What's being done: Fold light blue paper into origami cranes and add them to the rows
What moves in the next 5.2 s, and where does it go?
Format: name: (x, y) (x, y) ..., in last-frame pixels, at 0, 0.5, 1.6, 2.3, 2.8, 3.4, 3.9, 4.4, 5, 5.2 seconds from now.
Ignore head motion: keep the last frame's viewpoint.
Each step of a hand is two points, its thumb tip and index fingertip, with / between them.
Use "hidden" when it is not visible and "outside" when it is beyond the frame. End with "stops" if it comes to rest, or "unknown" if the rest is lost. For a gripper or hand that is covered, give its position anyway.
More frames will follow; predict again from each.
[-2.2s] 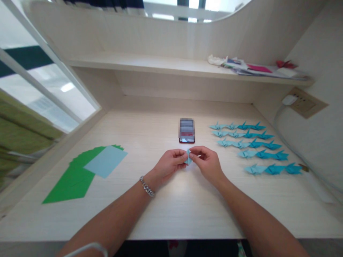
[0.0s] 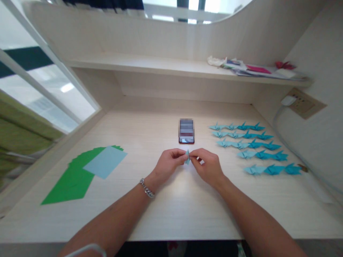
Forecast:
left hand: (190, 158)/(189, 157) (188, 155)/(188, 154) (188, 155)/(188, 154) (189, 156)/(189, 156) (189, 155)/(189, 157) (189, 156)/(184, 153) (190, 158)/(188, 157) (190, 156)/(187, 158) (187, 152)/(183, 150) (189, 155)/(185, 149)
right hand: (193, 158)/(189, 158) (192, 156)/(189, 154) (189, 156)/(188, 156) (191, 156)/(190, 159) (192, 155)/(190, 158) (191, 154)/(190, 157) (191, 155)/(191, 158) (191, 155)/(190, 159) (195, 151)/(194, 153) (195, 153)/(194, 149)

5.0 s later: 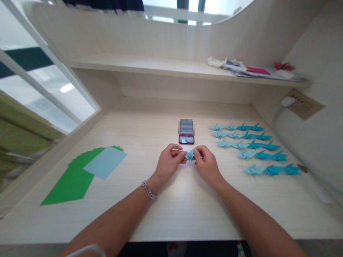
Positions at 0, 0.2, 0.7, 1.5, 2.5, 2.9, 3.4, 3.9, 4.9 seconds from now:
light blue origami crane: (190, 156) (190, 156) (189, 156) (188, 156) (189, 152) (190, 156) (190, 154) (189, 153) (193, 148)
left hand: (187, 152)/(183, 151) (189, 156)/(185, 150) (187, 157)/(189, 154) (188, 158)/(187, 162) (185, 151)/(186, 157) (188, 154)/(187, 161) (186, 153)/(185, 159) (185, 152)/(184, 157) (175, 145)/(178, 155)
right hand: (195, 151)/(194, 154) (195, 153)/(193, 150) (192, 155)/(193, 154) (192, 157)/(190, 158) (194, 152)/(194, 156) (192, 154)/(193, 158) (195, 151)/(194, 157) (198, 147)/(199, 156) (200, 147)/(202, 152)

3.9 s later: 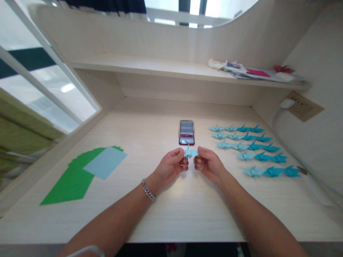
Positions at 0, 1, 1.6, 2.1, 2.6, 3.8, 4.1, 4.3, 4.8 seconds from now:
light blue origami crane: (190, 153) (193, 149) (192, 150) (192, 150) (189, 151) (192, 147) (218, 153) (223, 153) (227, 154)
left hand: (185, 153)/(184, 158) (175, 146)/(178, 156) (180, 149)/(181, 153) (178, 147)/(179, 154) (183, 150)/(181, 156) (184, 150)/(183, 157) (184, 151)/(183, 157) (184, 152)/(183, 157) (190, 165)/(187, 170)
right hand: (198, 148)/(200, 157) (200, 148)/(203, 153) (202, 144)/(202, 152) (201, 146)/(201, 152) (200, 146)/(201, 153) (197, 152)/(196, 153) (219, 158)/(218, 158) (227, 158)/(224, 158) (231, 159)/(228, 159)

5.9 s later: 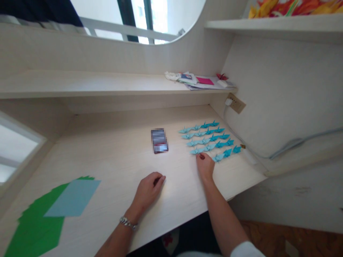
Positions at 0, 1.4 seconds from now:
left hand: (165, 178)/(163, 182) (76, 203)/(72, 200)
right hand: (199, 155)/(199, 154) (172, 175)/(175, 179)

